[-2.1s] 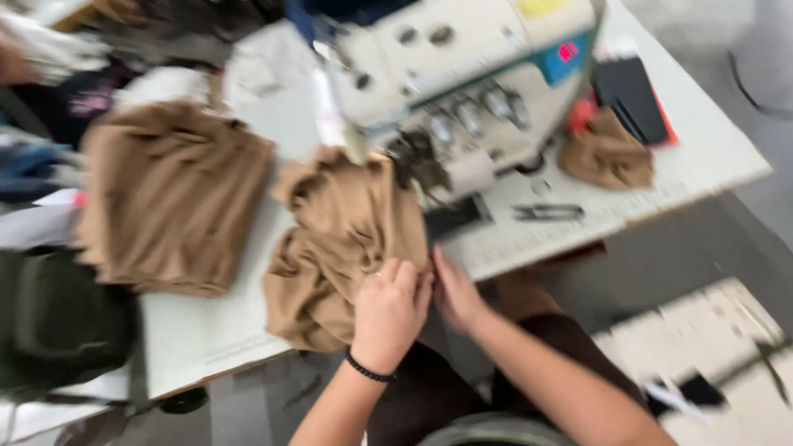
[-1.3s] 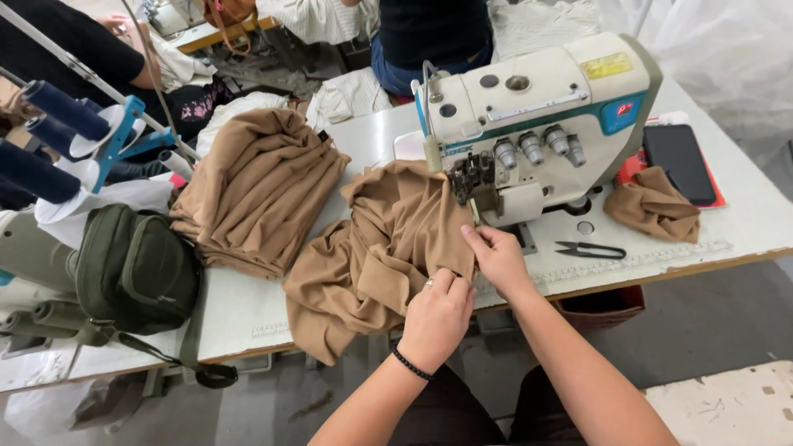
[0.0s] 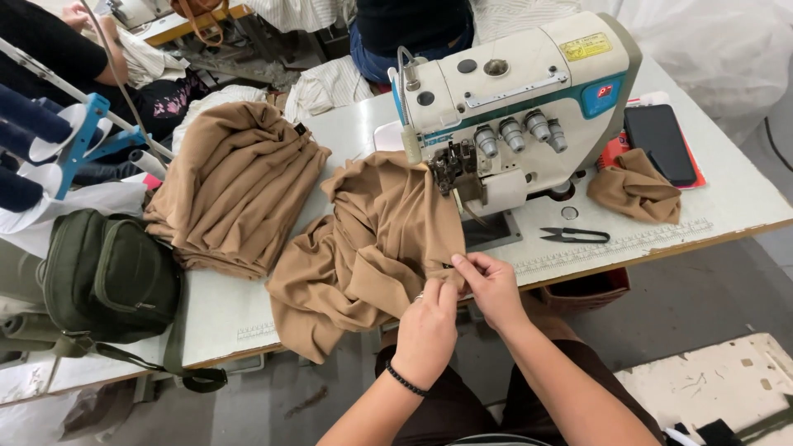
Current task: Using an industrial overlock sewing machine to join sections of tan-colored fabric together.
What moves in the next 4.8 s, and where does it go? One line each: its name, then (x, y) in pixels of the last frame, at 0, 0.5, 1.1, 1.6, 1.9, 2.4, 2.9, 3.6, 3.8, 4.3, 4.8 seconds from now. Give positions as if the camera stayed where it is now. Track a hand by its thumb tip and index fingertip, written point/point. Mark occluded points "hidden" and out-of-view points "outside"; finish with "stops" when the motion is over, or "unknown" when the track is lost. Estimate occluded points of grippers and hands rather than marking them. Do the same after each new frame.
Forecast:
tan fabric garment: (369, 250) (370, 250) (371, 250) (369, 247) (370, 247) (369, 242) (371, 243) (348, 245) (346, 243) (340, 237) (336, 251)
black thread snips: (576, 235) (576, 235) (576, 235) (576, 235) (576, 235) (576, 235) (576, 235) (576, 235) (564, 233) (559, 217) (561, 219)
left hand: (447, 294)/(451, 296) (438, 292)/(446, 290) (451, 293)/(454, 285) (461, 292)/(457, 283) (461, 301)/(457, 294) (457, 268)/(452, 265) (450, 267)/(445, 279) (434, 240)/(440, 233) (417, 216)/(426, 210) (400, 202)/(403, 202) (364, 225)/(367, 226)
right hand: (455, 259)/(458, 278) (451, 241)/(461, 270) (454, 246)/(452, 252) (451, 232)/(447, 236) (452, 243)/(449, 242) (452, 227)/(451, 225) (450, 232)/(450, 227) (478, 237)/(479, 233) (553, 242)/(557, 227) (554, 223)/(557, 223) (430, 198)/(435, 190)

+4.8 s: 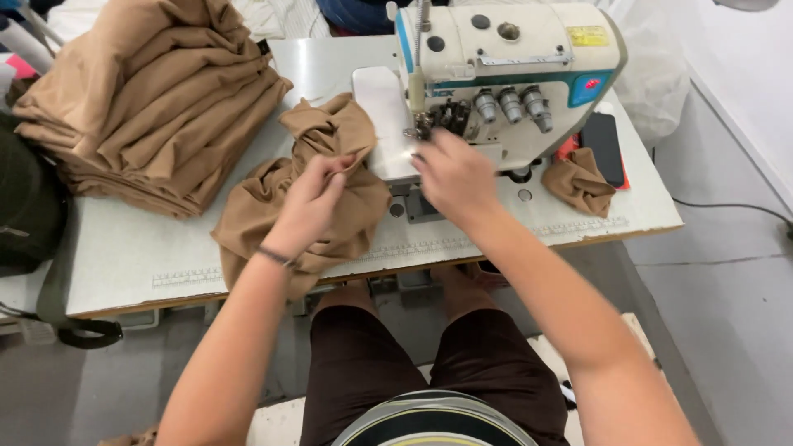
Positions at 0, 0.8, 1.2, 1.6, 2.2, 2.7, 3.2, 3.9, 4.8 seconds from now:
tan fabric garment: (304, 198) (287, 120) (377, 173) (343, 155) (331, 159) (330, 168) (352, 186) (347, 159) (361, 151)
small tan fabric cuff: (570, 182) (570, 182) (570, 182) (570, 182) (570, 182) (570, 182) (570, 182) (570, 185) (445, 198)
left hand: (340, 174)/(344, 176) (205, 0)/outside (331, 190)/(283, 143) (272, 83)/(290, 60) (387, 244)/(383, 237) (326, 228)/(318, 227) (399, 144)/(375, 140) (404, 158)/(396, 140) (431, 189)/(438, 183)
right hand: (414, 158)/(419, 151) (446, 192)/(447, 158) (467, 147)/(478, 133) (468, 204)/(442, 202) (398, 235)/(378, 234) (385, 266)/(375, 237) (409, 233)/(397, 193) (556, 176)/(564, 160) (475, 185)/(465, 183)

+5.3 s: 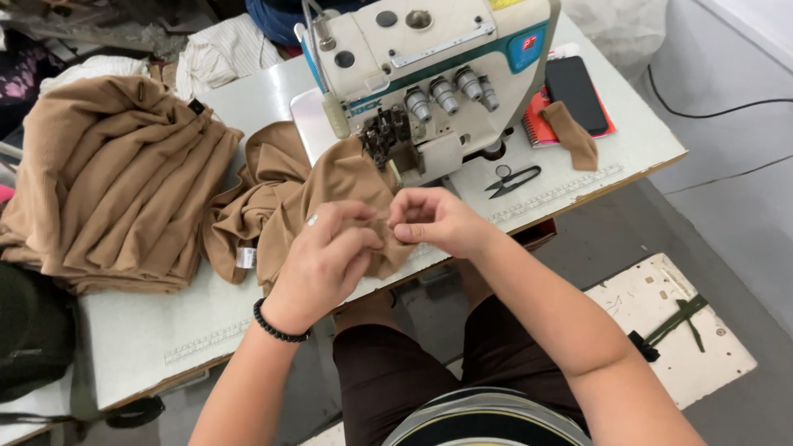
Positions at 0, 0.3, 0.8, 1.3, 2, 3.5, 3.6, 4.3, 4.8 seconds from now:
tan fabric garment: (291, 198) (291, 198) (291, 198) (305, 225) (298, 197) stops
small tan fabric cuff: (388, 242) (395, 278) (394, 277) (387, 205) (375, 220) (371, 248) (370, 248) (366, 254) (378, 256)
left hand: (367, 242)/(373, 244) (391, 262)/(394, 247) (391, 281)/(385, 264) (378, 196)/(377, 189) (374, 236)/(373, 228) (366, 261)/(365, 268) (370, 263)/(366, 272) (361, 270)/(371, 279) (388, 267)/(363, 261)
right hand: (395, 231)/(392, 219) (393, 260)/(384, 233) (398, 272)/(387, 238) (389, 219)/(397, 197) (386, 220)/(397, 211) (383, 263)/(387, 233) (386, 272)/(394, 243) (386, 278)/(399, 265) (387, 275)/(408, 262)

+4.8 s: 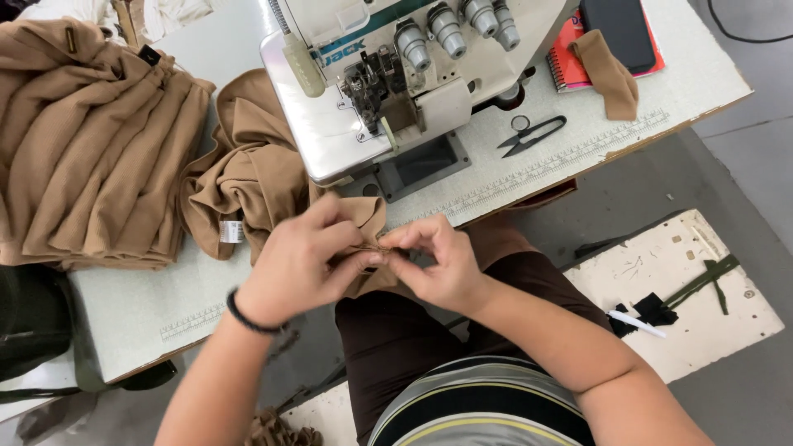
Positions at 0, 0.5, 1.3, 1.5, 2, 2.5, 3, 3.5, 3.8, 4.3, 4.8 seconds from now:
tan fabric garment: (263, 180) (263, 182) (289, 218) (300, 203) (300, 173) (274, 178) (248, 194) (283, 197) (283, 193) (284, 199) (254, 193)
small tan fabric cuff: (368, 242) (369, 230) (350, 201) (349, 149) (353, 132) (354, 133) (330, 127) (327, 116) (326, 115) (317, 127) (338, 134)
left hand: (379, 254)/(351, 248) (358, 237)/(346, 231) (334, 202)/(330, 198) (331, 135)/(304, 95) (330, 93)/(314, 74) (330, 84)/(320, 61) (341, 145)/(341, 129) (291, 105)/(280, 114) (295, 112)/(289, 91) (300, 136)/(305, 100) (335, 132)/(334, 101)
right hand: (381, 257)/(404, 244) (393, 230)/(383, 244) (379, 205)/(366, 205) (376, 157)/(365, 148) (372, 131)/(400, 119) (373, 134)/(395, 125) (361, 169)/(347, 139) (368, 106)/(361, 105) (371, 103)/(343, 111) (318, 146)/(317, 144) (335, 175)/(330, 173)

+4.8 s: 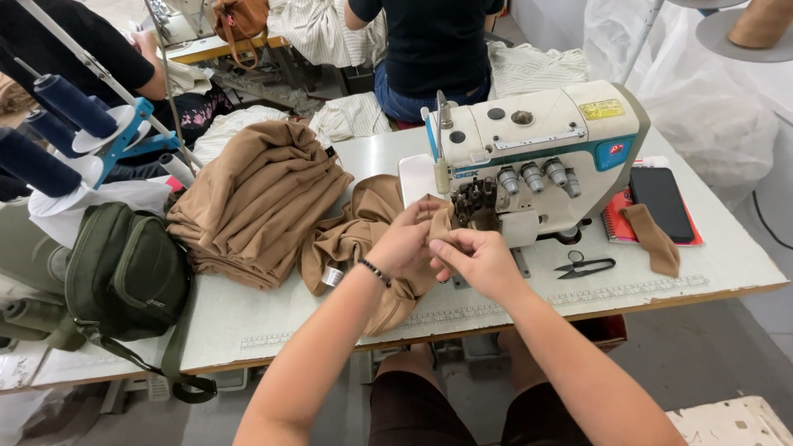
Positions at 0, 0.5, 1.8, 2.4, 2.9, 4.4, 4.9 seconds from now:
tan fabric garment: (372, 245) (373, 243) (384, 241) (388, 238) (393, 239) (399, 255) (398, 255)
small tan fabric cuff: (440, 223) (443, 233) (443, 236) (442, 241) (435, 231) (444, 244) (453, 244)
left hand: (435, 223)/(439, 204) (436, 233)/(433, 225) (438, 234)/(437, 221) (438, 231)/(431, 222) (418, 222)/(414, 206) (427, 277)/(430, 268) (449, 273)/(452, 261)
right hand: (435, 246)/(430, 245) (446, 254)/(439, 259) (441, 274)/(443, 277) (448, 277)/(454, 277) (451, 243)/(455, 243) (453, 266)/(448, 244) (447, 283)/(459, 256)

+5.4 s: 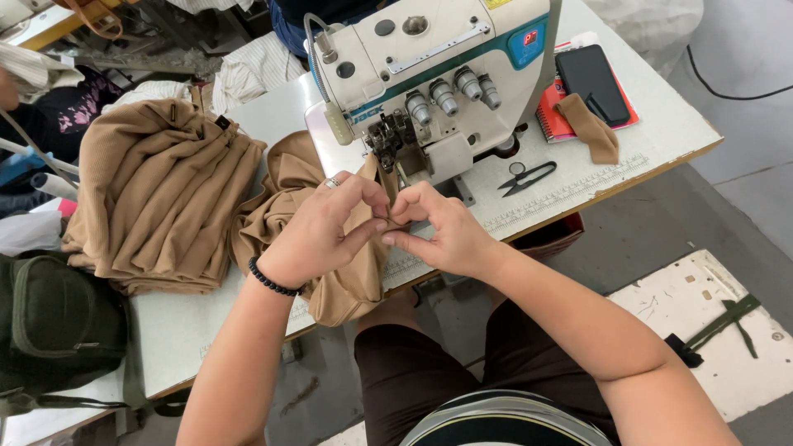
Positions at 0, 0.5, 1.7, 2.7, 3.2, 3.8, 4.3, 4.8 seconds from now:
tan fabric garment: (316, 223) (328, 217) (320, 193) (323, 194) (322, 188) (326, 195) (335, 199) (334, 199)
small tan fabric cuff: (382, 192) (401, 209) (404, 210) (406, 221) (381, 194) (396, 199) (401, 193) (400, 191)
left hand: (383, 225)/(380, 212) (343, 297)/(331, 273) (396, 233)/(387, 227) (381, 226)/(373, 217) (356, 192)/(357, 184) (364, 200)/(374, 191) (374, 178)/(373, 178) (372, 186)/(373, 170)
right hand: (385, 236)/(396, 215) (416, 259)/(436, 267) (414, 244)/(430, 236) (426, 275)/(446, 293) (409, 214)/(419, 228) (425, 237)/(436, 240) (422, 218)/(420, 214) (421, 216)/(418, 216)

